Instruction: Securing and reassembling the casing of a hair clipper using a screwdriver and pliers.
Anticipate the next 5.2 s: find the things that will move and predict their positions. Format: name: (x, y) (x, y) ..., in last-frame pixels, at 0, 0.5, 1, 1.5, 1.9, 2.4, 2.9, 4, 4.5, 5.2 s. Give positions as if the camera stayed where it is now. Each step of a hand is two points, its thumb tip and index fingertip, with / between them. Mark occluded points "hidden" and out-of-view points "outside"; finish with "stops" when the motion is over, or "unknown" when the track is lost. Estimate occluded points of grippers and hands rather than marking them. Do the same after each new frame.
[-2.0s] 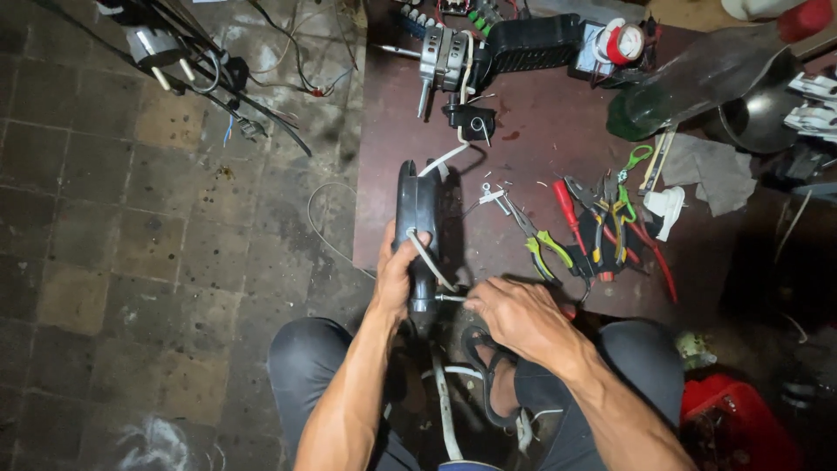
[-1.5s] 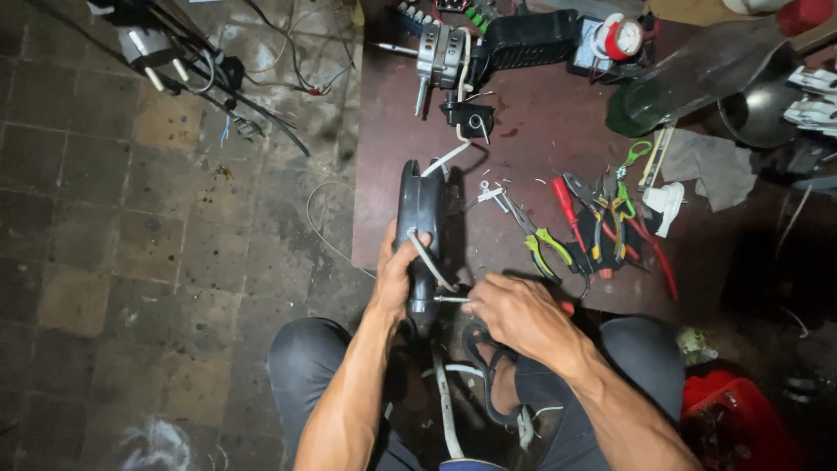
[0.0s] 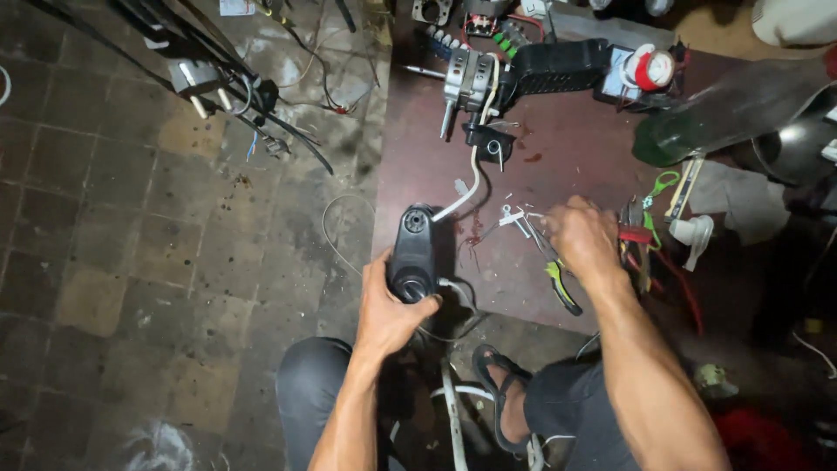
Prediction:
black plastic housing: (413, 258) (403, 247) (401, 242) (426, 251) (431, 249) (431, 249) (432, 249) (431, 247) (431, 244) (448, 240)
red-handled screwdriver: (604, 229) (562, 237) (562, 237) (562, 237) (562, 237) (562, 237) (562, 237) (562, 237) hidden hidden
small grey metal plate: (509, 220) (495, 223) (481, 226) (468, 229) (467, 245) (465, 245) (467, 245) (470, 246) (486, 232) (500, 207)
white sheathed cable: (471, 191) (461, 182) (456, 181) (454, 174) (456, 169) (455, 169) (455, 170) (451, 166) (456, 173) (501, 174)
left hand: (439, 307)/(398, 253) (430, 291)/(387, 245) (428, 286)/(387, 247) (431, 284)/(433, 257) (435, 284)/(444, 243) (431, 285)/(441, 243) (432, 286)/(443, 245) (431, 284)/(440, 244) (446, 289)/(435, 245) (452, 251)/(419, 214)
right hand: (545, 232)/(554, 227) (461, 208)/(471, 195) (474, 202)/(471, 193) (476, 238)/(475, 222) (471, 248)/(465, 235) (464, 256)/(459, 239) (469, 248)/(463, 236) (471, 259)/(462, 234) (500, 236)/(492, 224) (511, 210)/(508, 202)

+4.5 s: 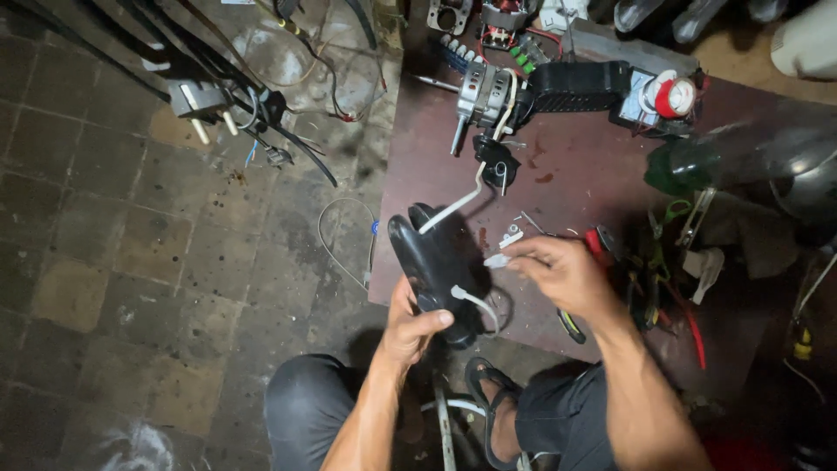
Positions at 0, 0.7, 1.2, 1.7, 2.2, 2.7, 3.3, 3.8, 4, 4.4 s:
black plastic housing: (438, 270) (458, 270) (474, 274) (428, 270) (443, 278) (446, 282) (453, 271) (462, 262) (463, 264) (468, 268)
small grey metal plate: (496, 260) (518, 240) (540, 235) (521, 235) hidden hidden (476, 242) stops
white sheathed cable: (468, 198) (517, 208) (528, 203) (493, 203) (497, 204) (499, 207) (505, 191) (526, 186) (523, 186) (510, 195)
left hand: (452, 319)/(441, 270) (462, 281)/(429, 242) (488, 288)/(444, 249) (416, 286)/(384, 268) (424, 294)/(398, 272) (457, 294)/(405, 260) (431, 287)/(412, 260) (442, 290)/(422, 256) (444, 287)/(425, 256) (455, 281)/(430, 251)
right hand: (511, 265)/(503, 252) (528, 245)/(525, 235) (554, 239)/(537, 234) (534, 241)/(529, 233) (500, 265)/(480, 257) (521, 274)/(487, 256) (499, 244)/(495, 231) (504, 235)/(511, 220) (498, 240)/(508, 224) (515, 237)/(516, 228)

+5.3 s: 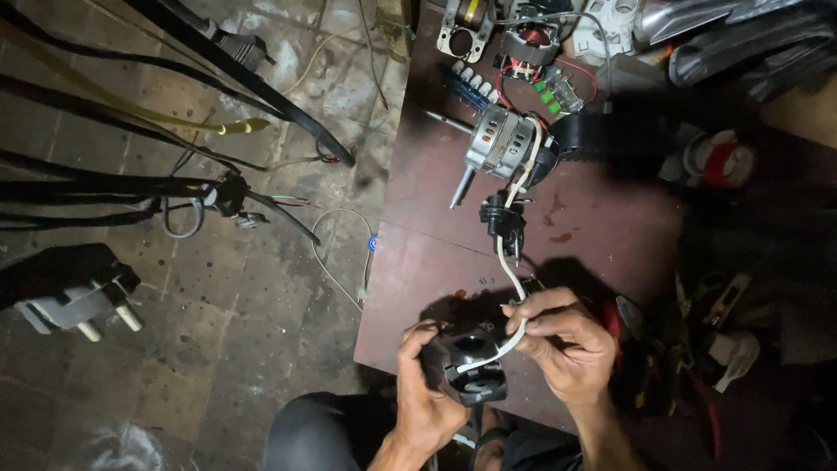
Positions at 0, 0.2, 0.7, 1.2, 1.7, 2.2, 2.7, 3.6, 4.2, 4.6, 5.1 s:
black plastic housing: (466, 364) (467, 365) (474, 359) (468, 354) (448, 344) (448, 357) (460, 370) (464, 357) (454, 353) (459, 346) (462, 349)
black pivot joint with spring and metal link: (504, 221) (504, 221) (504, 221) (504, 221) (511, 234) (511, 258) (521, 305) (536, 326) (526, 334) (529, 324) (531, 316)
white sheathed cable: (522, 298) (522, 298) (521, 291) (514, 302) (496, 296) (499, 305) (494, 338) (502, 354) (490, 360) (488, 346) (497, 341)
left hand: (471, 373)/(434, 331) (462, 369)/(433, 331) (497, 383)/(444, 324) (487, 383)/(438, 323) (471, 377)/(425, 315) (467, 398)/(418, 319) (469, 411)/(431, 328) (450, 381)/(426, 339) (441, 354)/(414, 339) (448, 365)/(426, 323) (461, 363)/(430, 332)
right hand: (520, 344)/(525, 330) (518, 346)/(521, 332) (525, 332)/(522, 320) (564, 265)/(572, 233) (514, 260)/(522, 226) (538, 279)/(531, 255) (528, 337)/(531, 316) (517, 343)/(511, 303) (520, 346)/(502, 311) (522, 321)/(511, 308) (527, 330)/(518, 312)

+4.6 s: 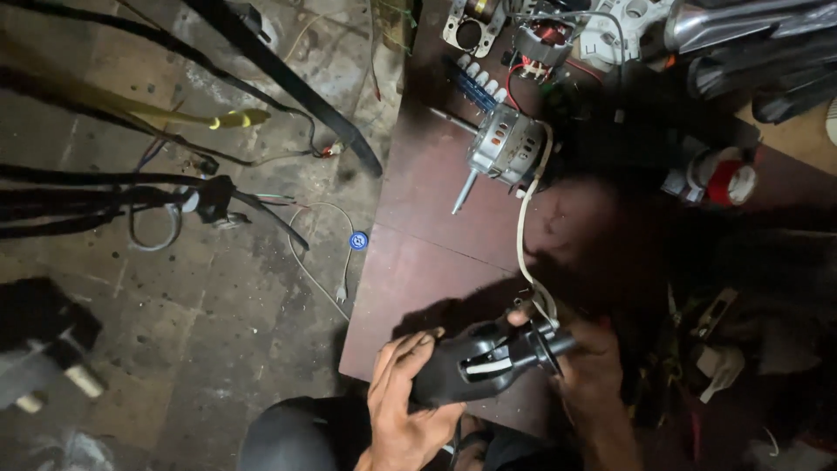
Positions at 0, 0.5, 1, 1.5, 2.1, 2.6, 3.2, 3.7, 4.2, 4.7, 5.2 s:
black plastic housing: (464, 368) (471, 373) (468, 376) (466, 377) (473, 370) (441, 368) (438, 366) (430, 369) (429, 365) (444, 372) (458, 372)
small grey metal plate: hidden hidden hidden hidden hidden hidden hidden (480, 348) (484, 346) (560, 397) (585, 376)
black pivot joint with spring and metal link: (540, 345) (542, 334) (556, 335) (559, 331) (573, 333) (545, 314) (515, 268) (508, 257) stops
white sheathed cable: (494, 366) (505, 362) (510, 368) (514, 368) (524, 363) (499, 349) (496, 340) (492, 341) (494, 339) (538, 336) (547, 339)
left hand: (451, 386)/(430, 343) (469, 388)/(436, 353) (466, 389)/(432, 359) (473, 385)/(434, 354) (464, 385)/(439, 355) (451, 377)/(400, 355) (426, 390)/(400, 359) (465, 377)/(394, 360) (464, 378)/(394, 355) (453, 377)/(408, 356) (456, 378)/(420, 355)
right hand: (529, 339)/(518, 326) (532, 348)/(525, 330) (521, 322)/(519, 313) (543, 347)/(538, 327) (568, 351)/(570, 319) (552, 356)/(530, 278) (548, 320)/(538, 273) (500, 364)/(491, 333) (496, 359)/(480, 337) (562, 409)/(564, 392) (592, 383)/(586, 354)

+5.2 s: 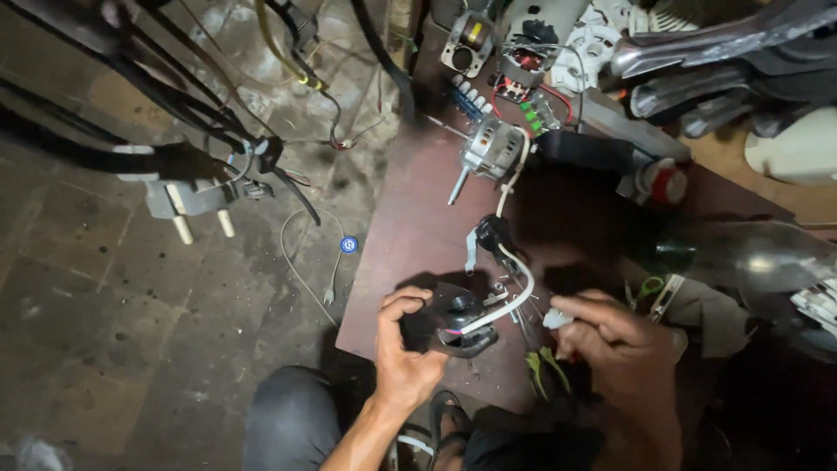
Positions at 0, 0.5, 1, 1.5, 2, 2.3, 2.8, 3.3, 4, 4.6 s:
black plastic housing: (451, 322) (460, 327) (469, 332) (470, 334) (469, 339) (470, 339) (460, 330) (455, 327) (429, 316) (414, 332)
small grey metal plate: (556, 318) (541, 323) (509, 334) (501, 336) (496, 338) (527, 323) (568, 278) (549, 280) (526, 281) (522, 282)
white sheathed cable: (526, 292) (532, 295) (533, 273) (533, 279) (529, 281) (527, 277) (529, 299) (525, 297) (483, 280) (463, 284)
left hand: (449, 330)/(421, 305) (466, 344)/(437, 309) (471, 349)/(443, 312) (466, 346)/(443, 312) (487, 368)/(435, 321) (487, 369)/(431, 330) (474, 363)/(420, 303) (469, 362)/(419, 300) (425, 330)/(388, 282) (400, 328)/(372, 290)
right hand: (561, 325)/(557, 300) (552, 325)/(548, 315) (526, 329)/(516, 322) (518, 333)/(512, 325) (513, 331)/(509, 328) (540, 321)/(531, 314) (577, 282)/(571, 278) (562, 289)/(560, 276) (535, 290)/(532, 277) (530, 292)/(530, 279)

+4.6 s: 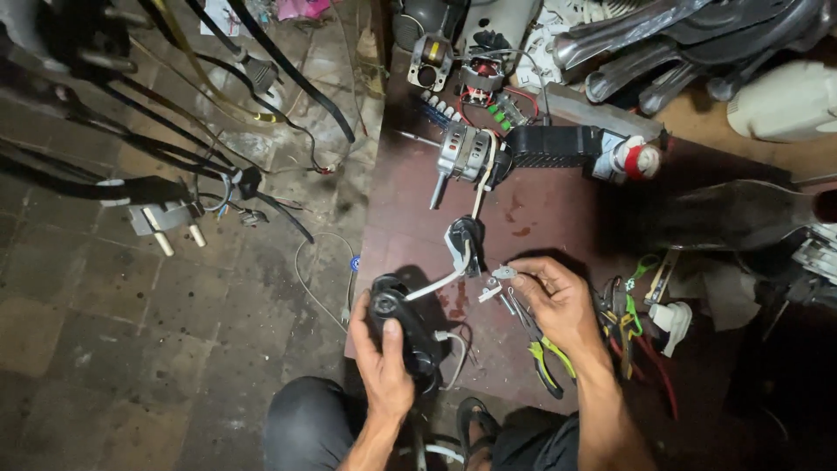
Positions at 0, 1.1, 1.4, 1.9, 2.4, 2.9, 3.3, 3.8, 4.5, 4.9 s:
black plastic housing: (405, 330) (451, 331) (449, 330) (445, 332) (440, 328) (444, 332) (454, 332) (443, 337) (457, 341) (468, 347)
small grey metal plate: (504, 272) (472, 325) (468, 327) (464, 327) (480, 310) (483, 304) (470, 325) (463, 331) (504, 328) (514, 355)
white sheathed cable: (446, 280) (493, 266) (492, 267) (488, 270) (492, 265) (498, 265) (499, 271) (490, 273) (507, 291) (514, 302)
left hand: (389, 326)/(365, 296) (471, 350)/(420, 331) (466, 357)/(424, 336) (460, 364)/(414, 338) (441, 351)/(407, 313) (433, 344)/(405, 301) (458, 366)/(427, 328) (432, 359)/(436, 340) (486, 360)/(437, 306) (494, 371)/(455, 329)
right hand: (513, 281)/(511, 268) (486, 318)/(480, 314) (483, 320)/(475, 312) (478, 320)/(471, 316) (493, 305)/(486, 300) (495, 308)/(489, 297) (485, 323)/(479, 313) (479, 326)/(474, 323) (521, 328)/(514, 323) (532, 354)/(523, 350)

